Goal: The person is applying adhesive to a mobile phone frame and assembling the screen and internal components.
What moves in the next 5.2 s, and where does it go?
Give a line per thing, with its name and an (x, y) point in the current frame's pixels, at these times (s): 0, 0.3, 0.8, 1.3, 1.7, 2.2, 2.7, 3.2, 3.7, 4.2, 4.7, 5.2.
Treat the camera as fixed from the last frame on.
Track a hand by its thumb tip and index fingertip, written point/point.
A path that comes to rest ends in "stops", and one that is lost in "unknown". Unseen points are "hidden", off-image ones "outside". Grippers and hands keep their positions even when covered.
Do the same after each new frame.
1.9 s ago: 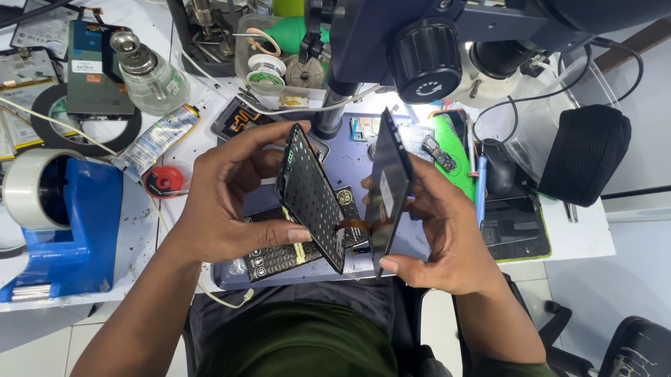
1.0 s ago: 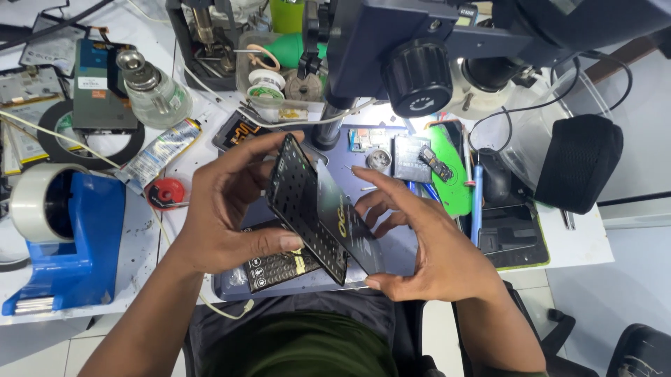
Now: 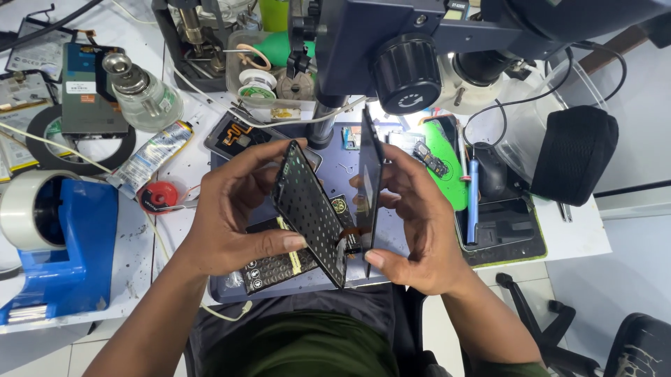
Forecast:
black phone frame with circuit board: (310, 213) (305, 206) (295, 197) (291, 202) (293, 199) (304, 207) (313, 208) (372, 191) (379, 184) (337, 197) (320, 201) (313, 193)
replacement phone screen with printed film: (371, 188) (388, 185) (394, 197) (367, 193) (358, 194) (346, 199) (335, 199) (401, 149) (412, 140) (352, 192) (340, 193) (337, 191)
left hand: (302, 238)/(292, 143) (294, 232)/(283, 137) (280, 220)/(266, 125) (279, 229)/(268, 129) (284, 235)/(263, 128) (305, 244)/(283, 141) (325, 254)/(299, 148) (323, 219)/(329, 205) (311, 233)/(316, 236) (327, 245)/(315, 154) (325, 235)/(326, 154) (321, 223)/(320, 149)
right hand: (370, 250)/(383, 149) (374, 254)/(410, 151) (366, 265)/(419, 163) (354, 261)/(384, 157) (350, 255)/(376, 155) (340, 262)/(342, 175) (335, 266)/(337, 178) (370, 250)/(380, 195) (372, 240)/(382, 185) (346, 251)/(350, 164) (342, 252)/(342, 167) (339, 250)/(347, 165)

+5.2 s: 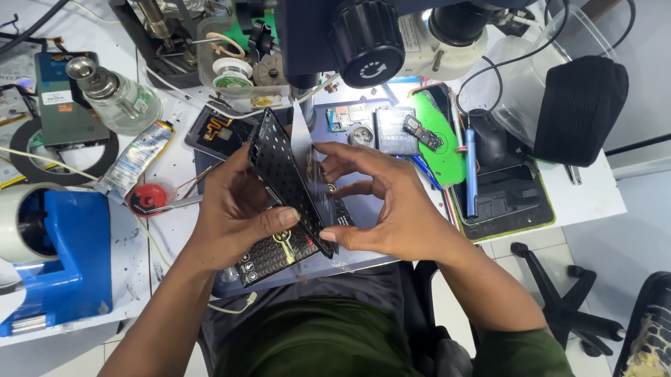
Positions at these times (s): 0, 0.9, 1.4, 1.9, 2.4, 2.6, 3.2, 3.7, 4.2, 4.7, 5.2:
black phone frame with circuit board: (285, 180) (289, 180) (288, 179) (285, 179) (281, 178) (281, 178) (283, 187) (276, 176) (277, 167) (272, 170) (270, 164)
replacement phone screen with printed film: (312, 176) (315, 170) (308, 173) (305, 176) (303, 179) (300, 180) (299, 182) (276, 174) (277, 165) (272, 167) (270, 162)
left hand: (295, 211)/(290, 133) (297, 213)/(289, 136) (300, 210)/(292, 136) (299, 210)/(295, 145) (299, 212)/(295, 144) (299, 213)/(296, 144) (301, 213)/(294, 135) (238, 169)/(278, 131) (235, 131)/(258, 118) (250, 132)/(264, 121) (241, 130)/(252, 124)
right hand: (321, 237)/(320, 148) (322, 228)/(318, 142) (320, 237)/(316, 146) (317, 239)/(316, 148) (315, 241)/(315, 152) (313, 241)/(314, 153) (310, 244)/(307, 158) (319, 200)/(308, 200) (302, 199)/(294, 200) (299, 206)/(293, 204) (303, 206)/(296, 196)

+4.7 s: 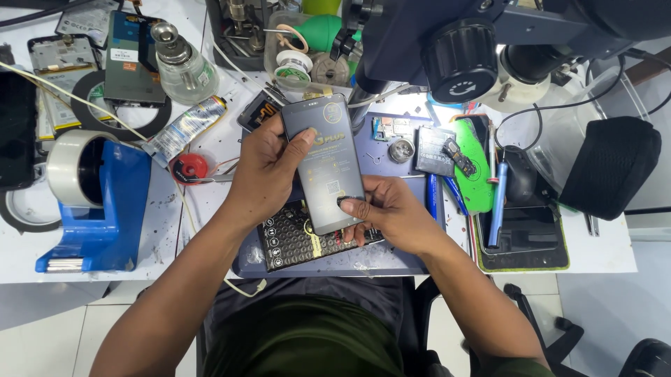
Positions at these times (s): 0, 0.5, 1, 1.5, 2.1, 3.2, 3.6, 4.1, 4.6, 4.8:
black phone frame with circuit board: (325, 164) (324, 159) (317, 164) (323, 165) (331, 173) (335, 214) (317, 259) (301, 275) (327, 245) (323, 226)
replacement phone screen with printed film: (325, 162) (324, 157) (317, 162) (323, 163) (332, 173) (348, 200) hidden hidden hidden hidden
flat black and gold OG Plus package: (313, 238) (313, 238) (313, 238) (313, 238) (313, 238) (313, 238) (313, 238) (313, 238) (313, 238) (329, 196)
black flex cable with small board: hidden hidden hidden hidden hidden hidden (337, 193) (313, 212) (379, 185) (371, 179)
left hand: (318, 125)/(328, 118) (313, 122)/(320, 118) (302, 127)/(304, 125) (308, 134)/(310, 127) (326, 159)/(325, 153) (300, 221)/(305, 200) (278, 275)/(292, 257) (254, 310)/(270, 289) (290, 261)/(295, 255) (294, 244)/(300, 237)
right hand: (341, 204)/(332, 201) (342, 205)/(335, 194) (339, 206)/(331, 199) (343, 200)/(334, 197) (343, 197)/(337, 197) (394, 213)/(380, 190) (367, 258)/(352, 241) (309, 225)/(298, 206) (378, 161)/(387, 148) (397, 203)/(380, 189)

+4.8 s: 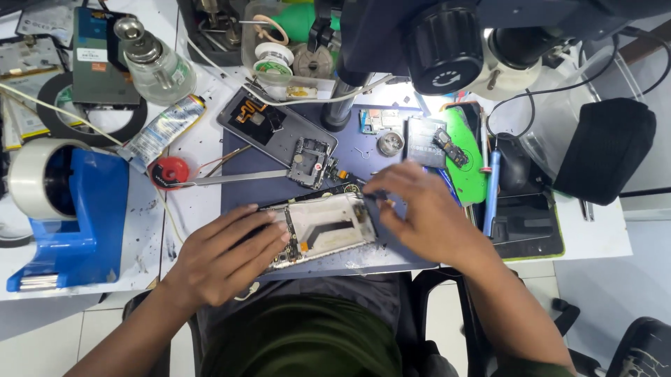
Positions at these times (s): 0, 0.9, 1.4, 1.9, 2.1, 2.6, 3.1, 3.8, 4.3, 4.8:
flat black and gold OG Plus package: (315, 199) (319, 259) (315, 263) stops
black flex cable with small board: (354, 180) (354, 180) (357, 170) (360, 182) (367, 194) (344, 207) (328, 219) (319, 224) (308, 224) (309, 224)
left hand: (279, 251)/(286, 243) (322, 265)/(306, 228) (301, 223)/(284, 199) (294, 234)/(278, 214) (291, 234)/(278, 215) (283, 230)/(274, 216) (293, 236)/(287, 217) (306, 248)/(298, 218) stops
right hand: (386, 202)/(367, 188) (351, 269)/(356, 197) (355, 185)/(371, 177) (355, 177)/(352, 157) (358, 172)/(357, 159) (361, 173)/(348, 172) (362, 225)/(370, 212) (332, 236)/(329, 221) (327, 233)/(318, 230) (326, 231)/(316, 227)

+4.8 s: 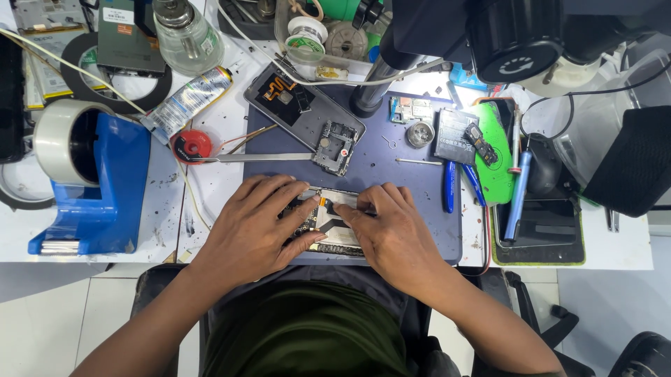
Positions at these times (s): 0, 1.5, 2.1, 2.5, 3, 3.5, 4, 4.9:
black phone frame with circuit board: (329, 220) (330, 220) (330, 220) (329, 218) (321, 220) (315, 220) (314, 220) (328, 217)
black flex cable with small board: (333, 208) (344, 210) (345, 211) (345, 211) (341, 206) (328, 208) (326, 209) (352, 213)
left hand: (323, 233)/(319, 202) (326, 233)/(320, 203) (325, 234)/(319, 203) (327, 238)/(320, 204) (321, 243)/(316, 201) (317, 241)/(311, 198) (318, 240)/(311, 198) (321, 247)/(312, 203)
right hand: (348, 218)/(338, 213) (346, 224)/(344, 208) (346, 223)/(343, 207) (346, 225)/(343, 209) (338, 218)/(321, 205) (337, 217)/(314, 203) (335, 217)/(314, 202) (320, 221)/(324, 210)

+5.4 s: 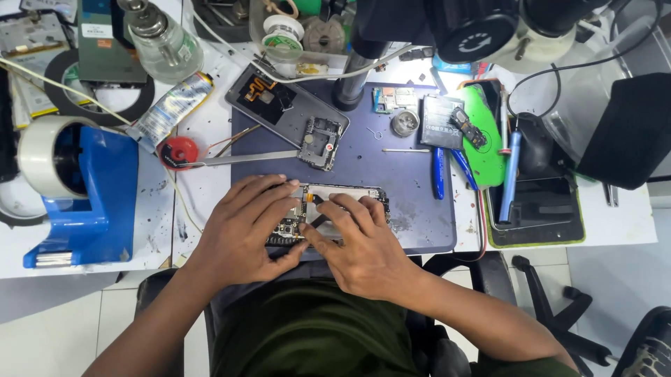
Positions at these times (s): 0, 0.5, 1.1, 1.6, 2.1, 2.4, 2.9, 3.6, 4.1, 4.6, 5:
black phone frame with circuit board: (318, 214) (320, 213) (327, 209) (328, 207) (328, 207) (327, 207) (331, 213) stops
black flex cable with small board: (323, 200) (323, 200) (382, 199) (384, 192) (380, 193) (379, 194) (352, 203) stops
silver and yellow adhesive tube: (171, 109) (171, 109) (171, 109) (171, 109) (171, 109) (171, 109) (171, 109) (190, 103) (364, 181) (478, 184) (500, 211)
left hand: (308, 242)/(300, 202) (303, 240)/(299, 202) (363, 245)/(357, 213) (369, 243)/(368, 207) (367, 244)/(374, 216) (367, 244)/(375, 218) (359, 242)/(356, 206) (165, 104)/(166, 103) (352, 195)/(334, 179) (394, 227)/(377, 220) (408, 251)/(388, 283)
right hand: (322, 242)/(305, 231) (302, 250)/(304, 239) (386, 226)/(384, 205) (389, 221)/(385, 201) (390, 219)/(387, 204) (388, 219)/(386, 198) (454, 174)/(451, 174) (433, 178)/(438, 179) (396, 229)/(407, 179) (481, 191)/(458, 150) (517, 226)/(503, 208)

